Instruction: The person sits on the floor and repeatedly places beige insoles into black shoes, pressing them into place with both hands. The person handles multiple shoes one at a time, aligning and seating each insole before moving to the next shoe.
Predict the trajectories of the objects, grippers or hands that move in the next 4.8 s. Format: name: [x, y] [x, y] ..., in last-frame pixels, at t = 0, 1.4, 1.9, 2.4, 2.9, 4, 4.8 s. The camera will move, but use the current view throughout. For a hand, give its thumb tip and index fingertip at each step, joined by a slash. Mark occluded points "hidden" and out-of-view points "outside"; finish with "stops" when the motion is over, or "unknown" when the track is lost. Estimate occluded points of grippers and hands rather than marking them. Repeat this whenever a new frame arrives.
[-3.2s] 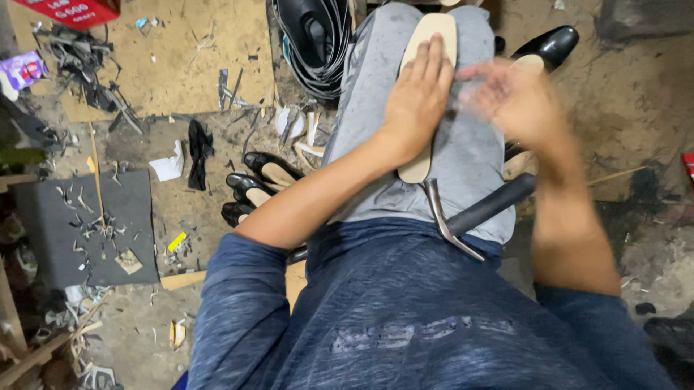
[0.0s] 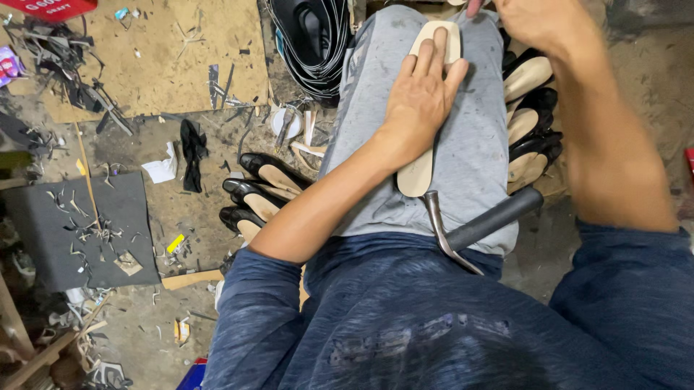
beige insole template: [426, 108] [428, 108] [428, 104] [429, 104] [429, 100] [486, 87] [478, 107]
black patent shoe: [439, 130] [423, 123] [421, 120] [424, 118] [425, 111] [425, 114] [408, 15]
thin marking pen: hidden [437, 184] [420, 205] [407, 205] hidden hidden hidden
left hand: [434, 95]/[458, 57] [413, 126]/[447, 64] [413, 125]/[449, 60] [411, 136]/[448, 63] [413, 113]/[449, 59] [406, 58]/[421, 54] outside

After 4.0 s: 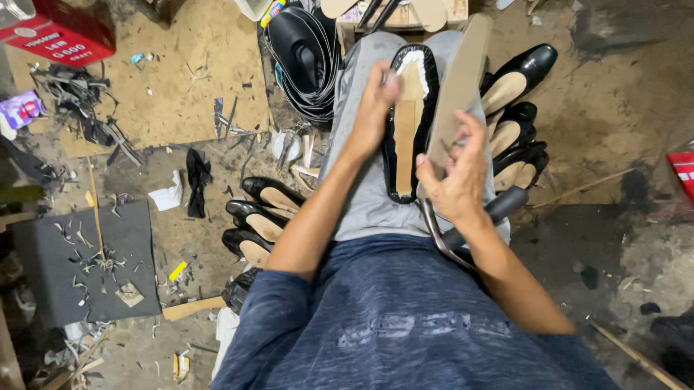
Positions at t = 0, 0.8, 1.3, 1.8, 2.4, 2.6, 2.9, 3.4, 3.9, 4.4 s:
beige insole template: [460, 92] [448, 108] stops
black patent shoe: [410, 122] [381, 28] [390, 35] [396, 30] [385, 87] [303, 132] [261, 231] [260, 263] hidden hidden
thin marking pen: hidden hidden hidden hidden hidden hidden hidden hidden [529, 114] [513, 159]
left hand: [388, 73]/[401, 71] outside unknown
right hand: [416, 160]/[456, 113] [416, 133]/[407, 80] [487, 93]/[408, 66] [411, 148]/[411, 81] [393, 188]/[389, 139] [421, 154]/[413, 134] [500, 122]/[493, 114] [541, 127]/[538, 123] [513, 109]/[508, 107] [499, 150]/[495, 147]

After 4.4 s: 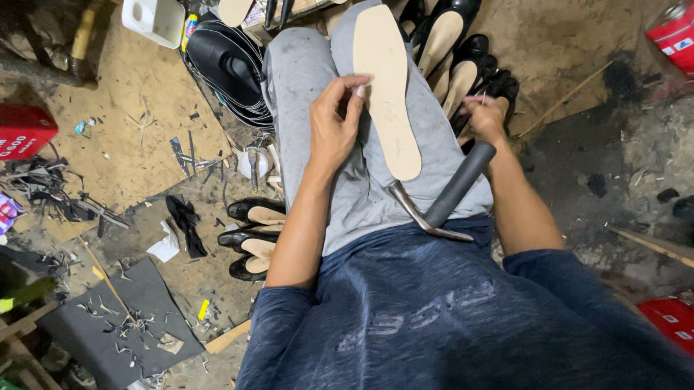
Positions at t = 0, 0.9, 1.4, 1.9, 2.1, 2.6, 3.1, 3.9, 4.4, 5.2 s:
beige insole template: [386, 92] [386, 92] [386, 92] [386, 92] [386, 92] [386, 92] [381, 102] [324, 132] [283, 172] [271, 172]
black patent shoe: [464, 76] [462, 76] [468, 92] [454, 78] [458, 78] [534, 53] [274, 161] [195, 222] [140, 275] [145, 270]
thin marking pen: [483, 99] hidden hidden hidden hidden hidden hidden [412, 138] [398, 149] [385, 144]
left hand: [360, 90]/[364, 81] [364, 91]/[368, 83] [358, 95]/[361, 87] [362, 95]/[365, 87] [357, 94]/[360, 86] [369, 79]/[372, 61] [293, 109]/[264, 76] [225, 94]/[222, 50] [263, 105]/[230, 66] [239, 105]/[221, 73]
right hand: [466, 95]/[461, 93] [436, 101]/[473, 70] [471, 91]/[486, 77] [441, 100]/[461, 83] [443, 92]/[461, 85] [572, 96]/[551, 90] [376, 127]/[399, 65] [371, 138]/[369, 136] [358, 145]/[359, 151] [346, 142]/[347, 147]

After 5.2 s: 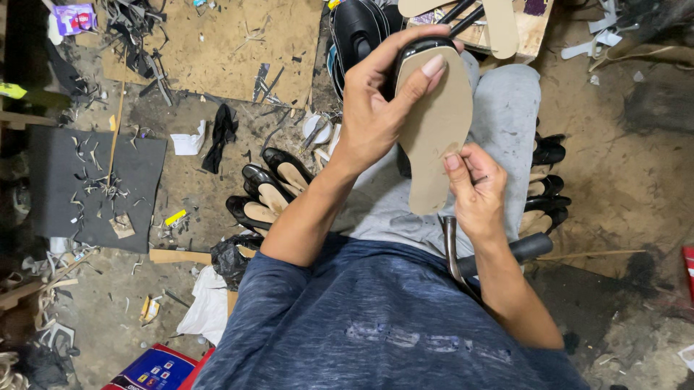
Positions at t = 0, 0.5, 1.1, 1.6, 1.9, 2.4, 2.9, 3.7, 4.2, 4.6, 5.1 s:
beige insole template: [434, 128] [413, 96] [394, 82] [389, 77] [387, 73] [391, 65] [470, 146] [466, 148] [465, 142] [463, 135] [462, 138]
black patent shoe: [416, 108] [394, 97] [382, 97] [376, 90] [374, 86] [378, 80] [450, 145] [458, 150] [444, 141] stops
left hand: [438, 66]/[442, 36] [382, 27]/[378, 46] [358, 14]/[352, 10] [356, 3]/outside [354, 1]/outside outside [493, 85]/[504, 62] [454, 153]/[484, 110] [470, 159]/[493, 120] [458, 197]/[473, 169] [474, 164]/[493, 127]
right hand: [450, 157]/[444, 162] [419, 144]/[442, 117] [400, 166]/[420, 140] [400, 165]/[418, 146] [399, 163]/[416, 142] [404, 160]/[414, 142] [432, 207]/[470, 146] [432, 209]/[473, 152] [550, 110]/[529, 112] [425, 161]/[430, 158] [452, 96]/[452, 97]

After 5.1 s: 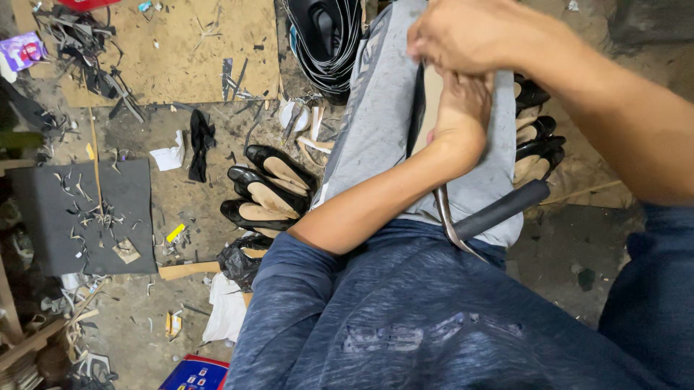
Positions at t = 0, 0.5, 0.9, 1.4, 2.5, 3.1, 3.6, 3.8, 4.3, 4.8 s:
beige insole template: [439, 92] [445, 97] [447, 98] [446, 97] [447, 97] [443, 114] [447, 109] [447, 94] stops
black patent shoe: [420, 97] [425, 95] [429, 95] [430, 94] [435, 95] [434, 121] [439, 117] [440, 104] [442, 99] [437, 98]
thin marking pen: hidden hidden [465, 7] hidden hidden [432, 191] [408, 187] hidden hidden hidden
left hand: [457, 117]/[470, 74] [466, 88]/[469, 57] [464, 90]/[469, 61] [456, 90]/[468, 60] [458, 87]/[468, 57] [451, 90]/[471, 54] [447, 92]/[471, 55] [460, 79]/[469, 53] [454, 78]/[469, 51] [445, 73]/[466, 35]
right hand: [420, 49]/[420, 49] outside/[434, 4] outside unknown

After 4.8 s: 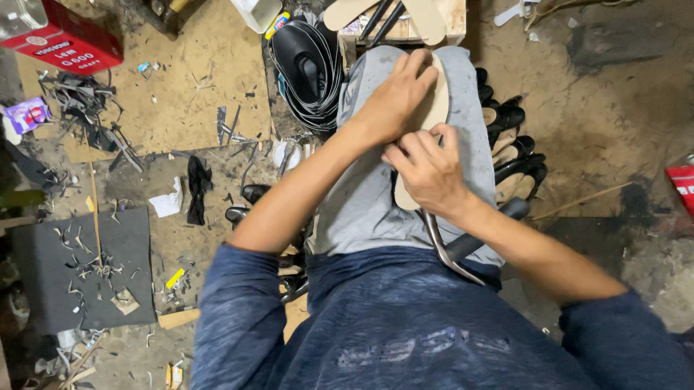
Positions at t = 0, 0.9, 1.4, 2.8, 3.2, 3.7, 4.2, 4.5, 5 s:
beige insole template: [423, 125] [466, 126] stops
black patent shoe: [414, 130] [401, 110] [416, 90] [256, 270] [270, 279] hidden hidden hidden hidden
left hand: [419, 108]/[433, 74] [366, 73]/[376, 48] [318, 21]/[381, 0] [271, 240]/[243, 225] [288, 262]/[276, 266] [269, 202]/[246, 193] [429, 160]/[437, 154] [425, 157]/[432, 151] [420, 155]/[423, 151]
right hand: [391, 159]/[396, 155] [470, 147]/[490, 117] [446, 180]/[412, 154] [452, 153]/[444, 150] [443, 154]/[435, 153] [585, 137]/[578, 135] [507, 197]/[511, 204] [509, 186]/[515, 193] [486, 234]/[490, 240]

